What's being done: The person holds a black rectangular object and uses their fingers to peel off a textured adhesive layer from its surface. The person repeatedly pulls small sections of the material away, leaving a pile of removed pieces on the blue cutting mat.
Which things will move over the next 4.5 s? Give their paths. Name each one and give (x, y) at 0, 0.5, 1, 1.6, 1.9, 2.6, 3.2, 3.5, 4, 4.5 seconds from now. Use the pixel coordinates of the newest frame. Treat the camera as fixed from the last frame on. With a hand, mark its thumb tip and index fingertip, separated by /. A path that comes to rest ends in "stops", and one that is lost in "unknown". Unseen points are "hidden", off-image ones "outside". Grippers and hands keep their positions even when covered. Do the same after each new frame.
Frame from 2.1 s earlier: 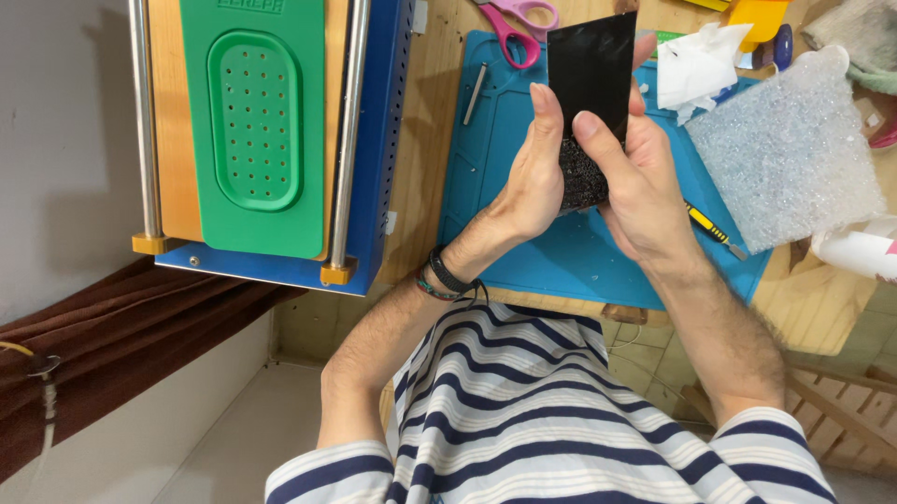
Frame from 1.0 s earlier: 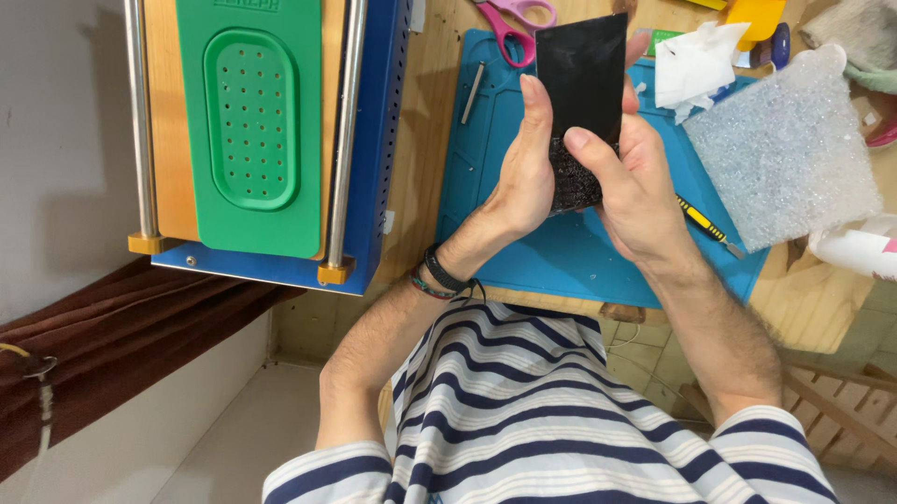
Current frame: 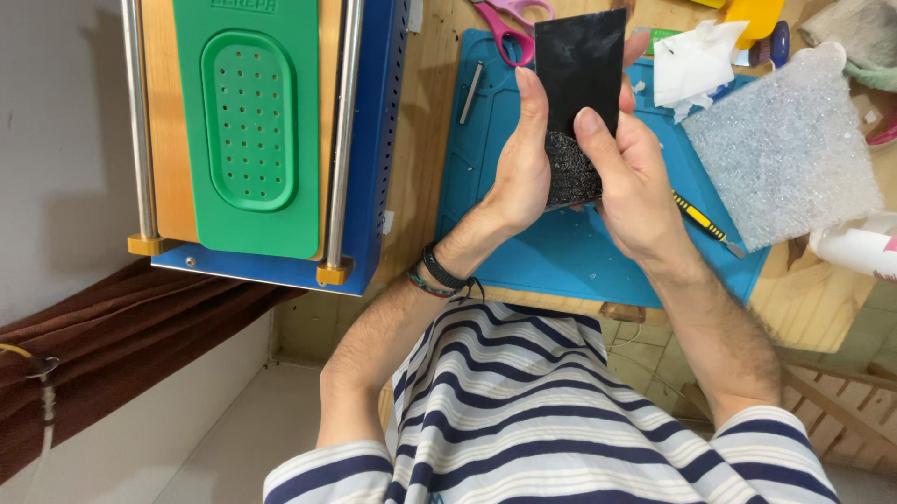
black rectangular phone screen panel: (579, 111) (577, 114) (574, 110) (581, 107) (578, 110) (583, 113) (581, 117) (581, 117) (665, 78) (668, 94)
left hand: (528, 81)/(638, 46) (524, 78)/(636, 50) (517, 64)/(636, 44) (524, 70)/(639, 43) (527, 76)/(631, 34) (531, 90)/(633, 84) (525, 79)/(637, 36) (521, 72)/(596, 57) (615, 103)/(608, 111) (632, 121)/(627, 130)
right hand: (584, 123)/(556, 127) (602, 140)/(576, 151) (608, 144)/(567, 133) (592, 129)/(576, 142) (567, 149)/(557, 93) (559, 164)/(556, 126) (555, 164)/(554, 108) (642, 113)/(573, 76) (690, 111)/(664, 164) (703, 128)/(679, 164)

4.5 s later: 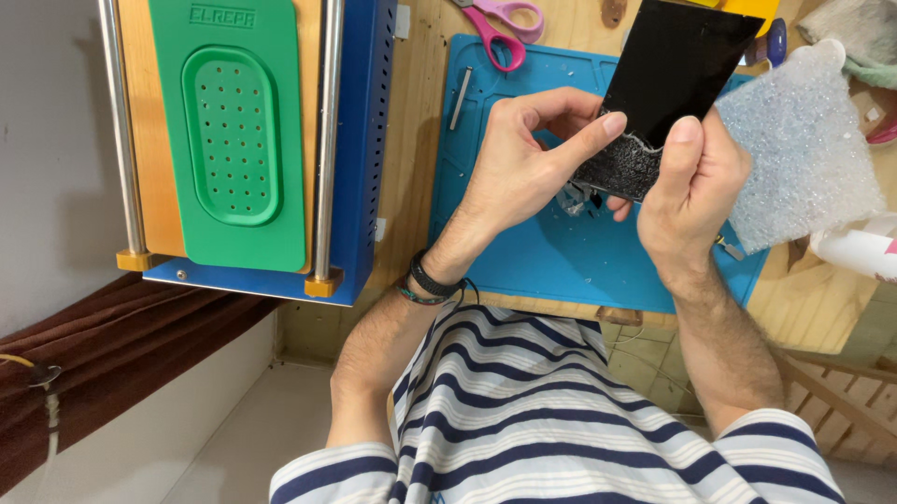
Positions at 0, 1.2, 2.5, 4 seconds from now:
black rectangular phone screen panel: (659, 98) (664, 94) (663, 93) (759, 75)
left hand: (622, 128)/(617, 136) (609, 108)/(614, 119) (606, 110)/(594, 125) (637, 132)/(600, 146)
right hand: (696, 132)/(673, 168) (698, 125)/(669, 163) (703, 119)/(688, 171) (806, 93)/(790, 93)

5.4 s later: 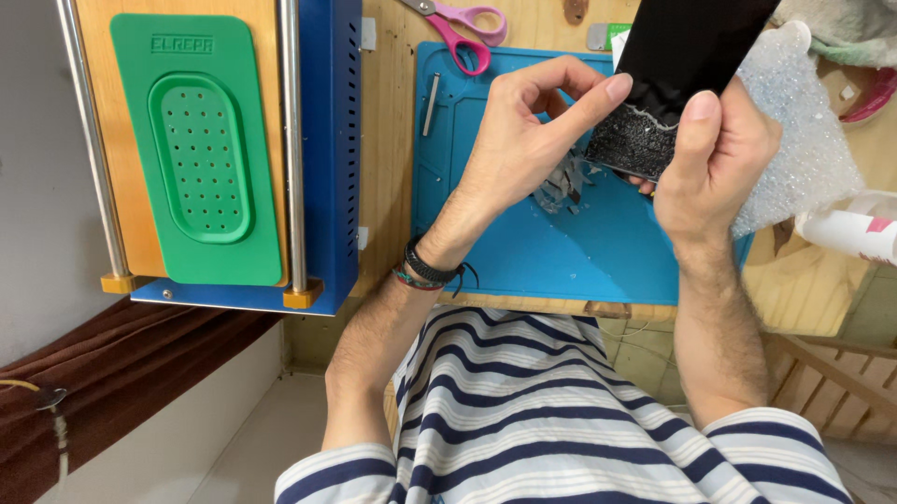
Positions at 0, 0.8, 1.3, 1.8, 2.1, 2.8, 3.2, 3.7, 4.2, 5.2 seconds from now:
black rectangular phone screen panel: (670, 73) (627, 108) (588, 100) (596, 99) (599, 100) (591, 102) stops
left hand: (623, 92)/(612, 120) (594, 76)/(568, 125) (531, 56)/(632, 60) (553, 63)/(643, 85) (557, 72)/(659, 92) (549, 71)/(650, 94) (544, 70)/(638, 103) (550, 73)/(648, 85) (546, 69)/(645, 81) (545, 70)/(644, 102)
right hand: (712, 104)/(698, 148) (666, 103)/(642, 146) (622, 101)/(594, 119) (563, 140)/(574, 103) (570, 135)/(579, 113) (563, 149)/(573, 111) (561, 155)/(574, 108) (570, 156)/(575, 103) (567, 151)/(573, 103) (596, 157)/(569, 90)

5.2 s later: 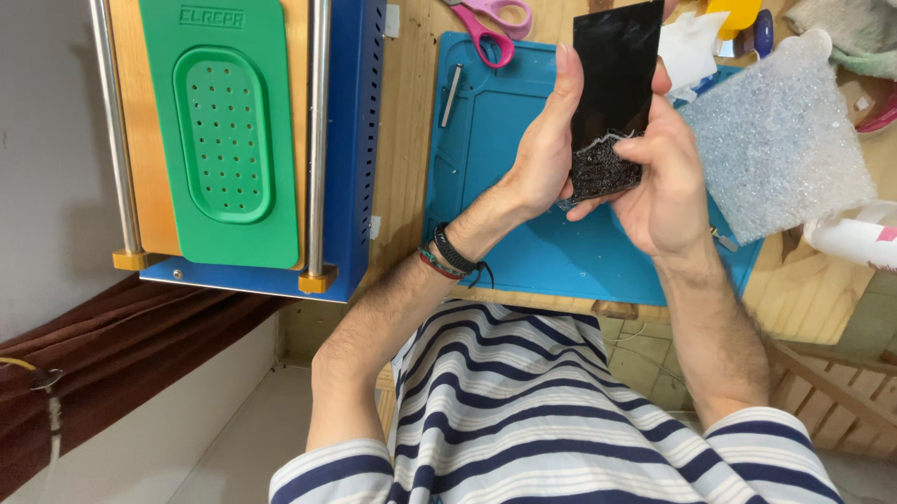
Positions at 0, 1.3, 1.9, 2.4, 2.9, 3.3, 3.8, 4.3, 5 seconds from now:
left hand: (576, 63)/(669, 102) (554, 59)/(660, 75) (557, 61)/(660, 83) (557, 57)/(664, 79) (555, 53)/(655, 75) (551, 51)/(655, 57) (564, 72)/(587, 55) (567, 71)/(615, 62) (579, 66)/(655, 131)
right hand: (619, 154)/(593, 87) (600, 141)/(592, 87) (608, 154)/(592, 99) (615, 169)/(595, 87) (617, 162)/(600, 77) (610, 163)/(599, 86) (611, 166)/(591, 95) (605, 165)/(586, 100) (594, 163)/(590, 105)

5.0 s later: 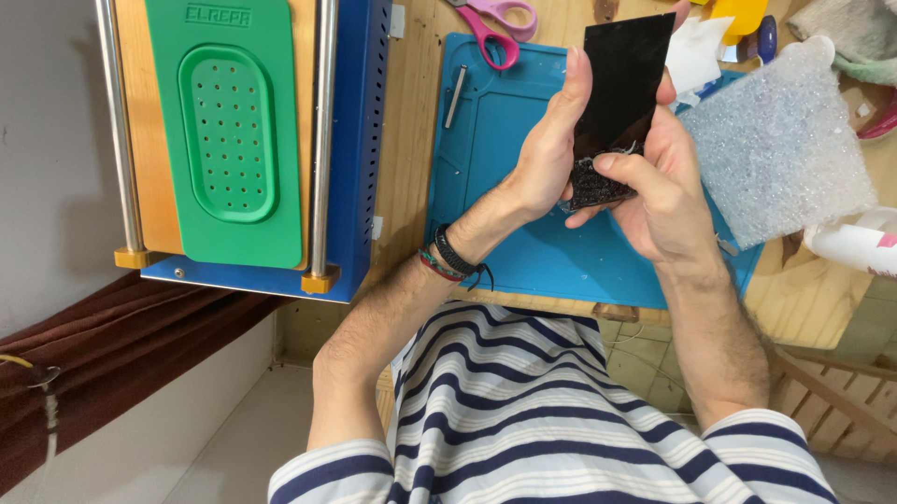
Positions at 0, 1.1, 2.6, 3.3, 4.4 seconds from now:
left hand: (585, 68)/(660, 134) (590, 64)/(674, 112) (587, 62)/(671, 91) (583, 60)/(668, 108) (583, 58)/(663, 119)
right hand: (598, 166)/(594, 108) (587, 143)/(594, 102) (580, 169)/(591, 112) (589, 163)/(591, 107) (607, 167)/(604, 98)

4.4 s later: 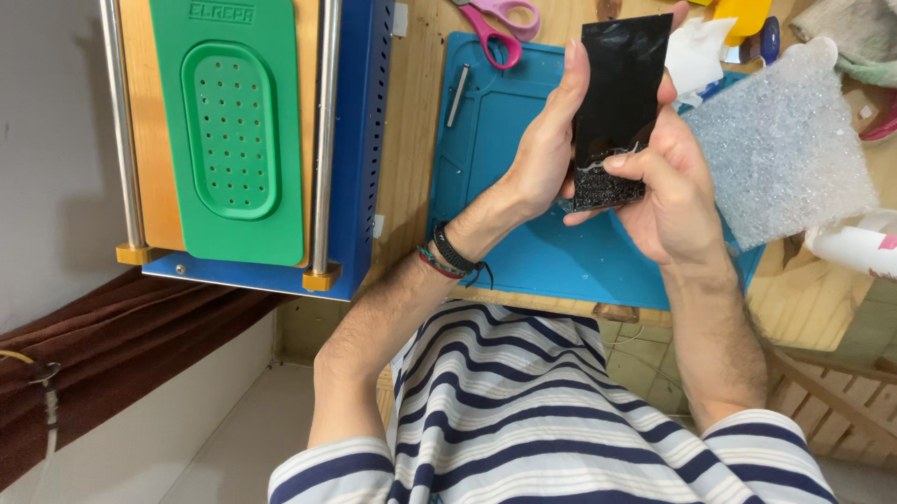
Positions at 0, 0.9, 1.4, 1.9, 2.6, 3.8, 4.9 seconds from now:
black rectangular phone screen panel: (617, 112) (613, 108) (615, 108) (613, 108) (610, 109) (607, 110) (591, 103)
left hand: (585, 58)/(664, 119) (573, 53)/(658, 83) (583, 53)/(669, 111) (571, 54)/(667, 91) (569, 49)/(669, 90) (567, 48)/(646, 67) (538, 39)/(646, 91)
right hand: (608, 167)/(605, 98) (583, 146)/(594, 111) (585, 147)/(594, 109) (583, 152)/(595, 107) (598, 177)/(601, 105) (613, 175)/(598, 91) (608, 141)/(577, 121)

